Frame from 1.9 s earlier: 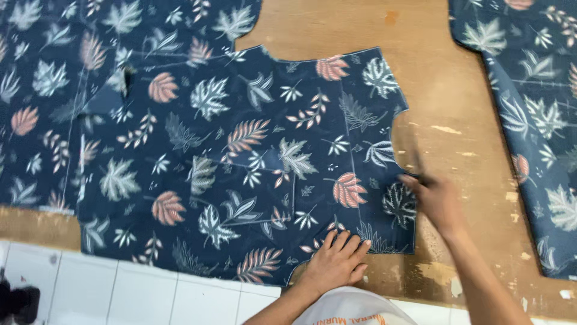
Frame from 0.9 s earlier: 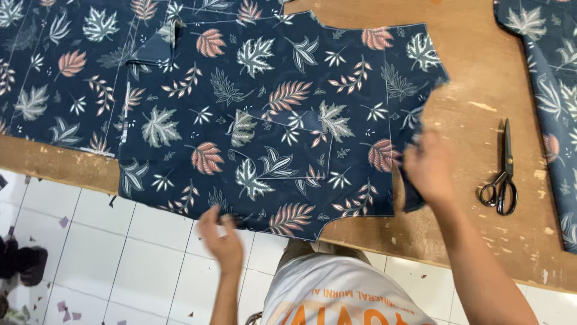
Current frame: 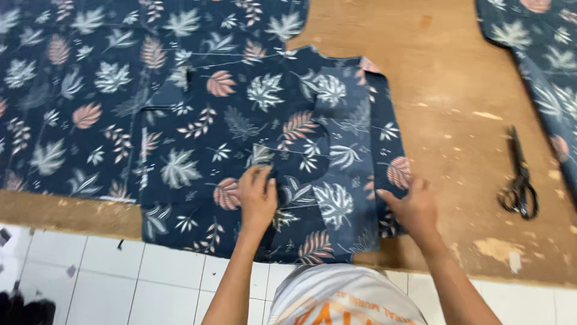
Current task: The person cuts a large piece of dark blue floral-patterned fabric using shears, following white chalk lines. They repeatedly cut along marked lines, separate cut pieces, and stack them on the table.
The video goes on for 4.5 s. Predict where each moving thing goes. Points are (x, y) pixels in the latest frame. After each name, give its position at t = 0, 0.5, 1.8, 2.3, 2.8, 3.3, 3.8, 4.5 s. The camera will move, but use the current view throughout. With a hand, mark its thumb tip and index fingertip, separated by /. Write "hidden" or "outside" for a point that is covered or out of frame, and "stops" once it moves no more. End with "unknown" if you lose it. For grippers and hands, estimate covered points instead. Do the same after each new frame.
blue floral shirt body panel: (261, 149) (244, 154) (319, 138) (314, 129) (311, 121) (320, 118) (324, 117) (370, 23)
blue floral yoke strip with neckline: (349, 153) (331, 145) (366, 56) (368, 37) (368, 37) (368, 37) (372, 36) outside
small blue floral pocket piece: (291, 176) (273, 170) (346, 99) (346, 89) (352, 78) (392, 146) (393, 145) hidden
left hand: (271, 181)/(265, 168) (146, 241)/(139, 241) (250, 155)/(246, 156) (240, 94)/(219, 79) (247, 89)/(229, 83) (250, 71)/(235, 76) (248, 61)/(249, 59) (203, 21)/outside
right hand: (376, 189)/(407, 174) (363, 175)/(355, 168) (421, 143)/(423, 144) (354, 133)/(365, 120) (326, 116)/(326, 110) (434, 142)/(439, 145) (435, 139)/(440, 130) (559, 83)/outside

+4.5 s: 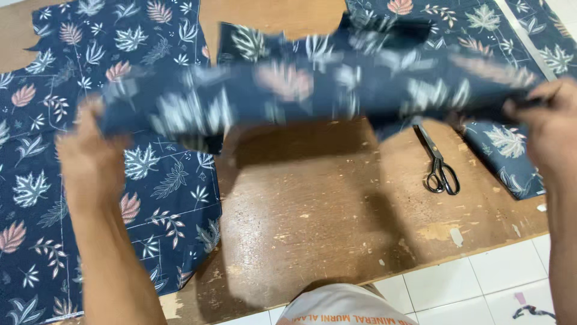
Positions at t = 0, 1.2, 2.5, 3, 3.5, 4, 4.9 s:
blue floral shirt body panel: (302, 90) (302, 162) (310, 168) (294, 160) (298, 166) (348, 129) (338, 138)
blue floral yoke strip with neckline: (317, 47) (296, 92) (286, 97) (302, 161) (299, 164) hidden hidden
small blue floral pocket piece: hidden (416, 147) (339, 175) hidden hidden hidden hidden
left hand: (118, 132)/(109, 111) (224, 164)/(209, 158) (205, 141)/(191, 129) (209, 217)/(207, 205) (224, 241)/(220, 248) (412, 175)/(403, 165) (342, 182)/(333, 154)
right hand: (507, 110)/(529, 103) (443, 114)/(454, 95) (377, 82)/(374, 77) (375, 147)/(372, 143) (296, 209)/(293, 179) (418, 156)/(393, 159) (424, 181)/(431, 165)

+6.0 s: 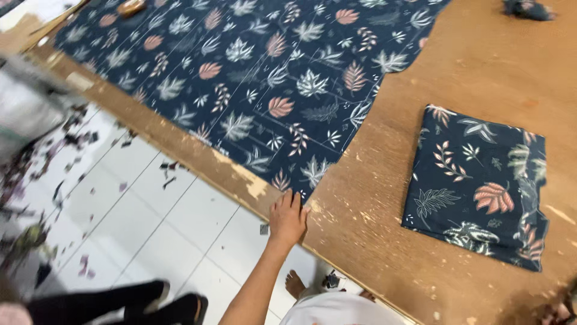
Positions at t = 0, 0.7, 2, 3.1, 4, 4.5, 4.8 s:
black tailor's shears: hidden (378, 245) (265, 161) stops
large chalk-marked blue floral fabric: (239, 59) (239, 59) (239, 59) (194, 17) (195, 17) (199, 17) (202, 18)
left hand: (307, 209)/(297, 193) (292, 203)/(294, 200) (169, 126)/(173, 119) (168, 113)/(175, 111) (167, 107)/(170, 107) stops
right hand: (550, 259)/(550, 267) (386, 262)/(386, 263) (259, 184)/(270, 172) (196, 138)/(199, 138) stops

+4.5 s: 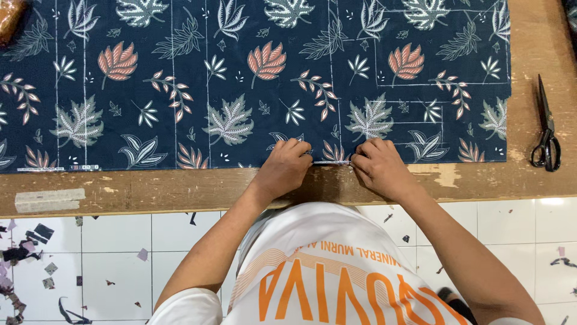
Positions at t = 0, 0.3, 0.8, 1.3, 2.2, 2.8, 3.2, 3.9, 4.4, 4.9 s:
large chalk-marked blue floral fabric: (248, 41) (252, 38) (255, 34) (257, 32) (247, 42) (238, 48) (239, 47) (233, 44) (239, 43) (235, 51)
left hand: (307, 164)/(308, 165) (308, 165)/(307, 166) (304, 162)/(313, 157) (303, 162)/(312, 159) (297, 165)/(307, 155) (294, 163)/(298, 160) (291, 166)/(299, 161) (288, 171)/(296, 165) (295, 177)/(296, 172) (293, 174)/(297, 170)
right hand: (356, 168)/(354, 162) (358, 167)/(357, 160) (365, 168)/(362, 164) (363, 170)/(361, 158) (361, 163)/(359, 153) (363, 173)/(358, 163) (367, 172)/(374, 159) (375, 169)/(382, 154) (444, 162)/(459, 150) (364, 156)/(371, 132)

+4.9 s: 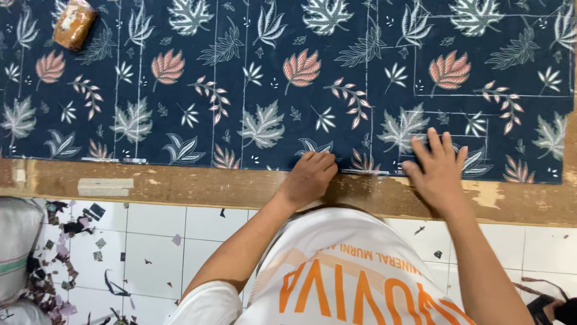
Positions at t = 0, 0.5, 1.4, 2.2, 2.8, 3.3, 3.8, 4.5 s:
large chalk-marked blue floral fabric: (284, 47) (288, 53) (285, 55) (279, 48) (329, 108) stops
left hand: (328, 174)/(332, 170) (323, 177)/(329, 172) (272, 173)/(279, 166) (273, 173)/(277, 161) (291, 152)/(290, 145) (327, 125)/(317, 96) (330, 126)/(321, 97) (320, 199)/(323, 172)
right hand: (403, 163)/(414, 138) (380, 183)/(378, 178) (387, 184)/(381, 185) (387, 183)/(379, 174) (371, 143)/(379, 111) (370, 138)/(380, 100) (395, 119)/(414, 88) outside

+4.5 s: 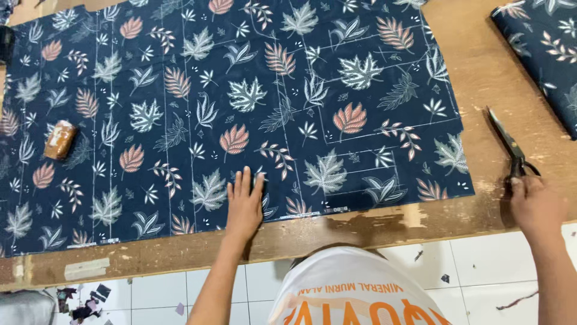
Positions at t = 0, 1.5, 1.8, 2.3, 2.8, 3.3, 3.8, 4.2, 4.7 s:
black tailor's shears: (516, 156) (349, 251) (343, 243) (340, 240) (345, 245) (343, 241) (340, 235) (338, 223) (338, 211)
left hand: (258, 199)/(262, 175) (320, 213)/(319, 207) (324, 212)/(327, 199) (319, 211)/(328, 198) (322, 213)/(331, 200) stops
right hand: (513, 183)/(522, 186) (356, 276)/(360, 288) (340, 264)/(345, 270) (337, 260)/(341, 270) (343, 271)/(345, 275) (339, 265)/(344, 269) (337, 254)/(343, 267) (336, 242)/(344, 257) (334, 231)/(341, 244)

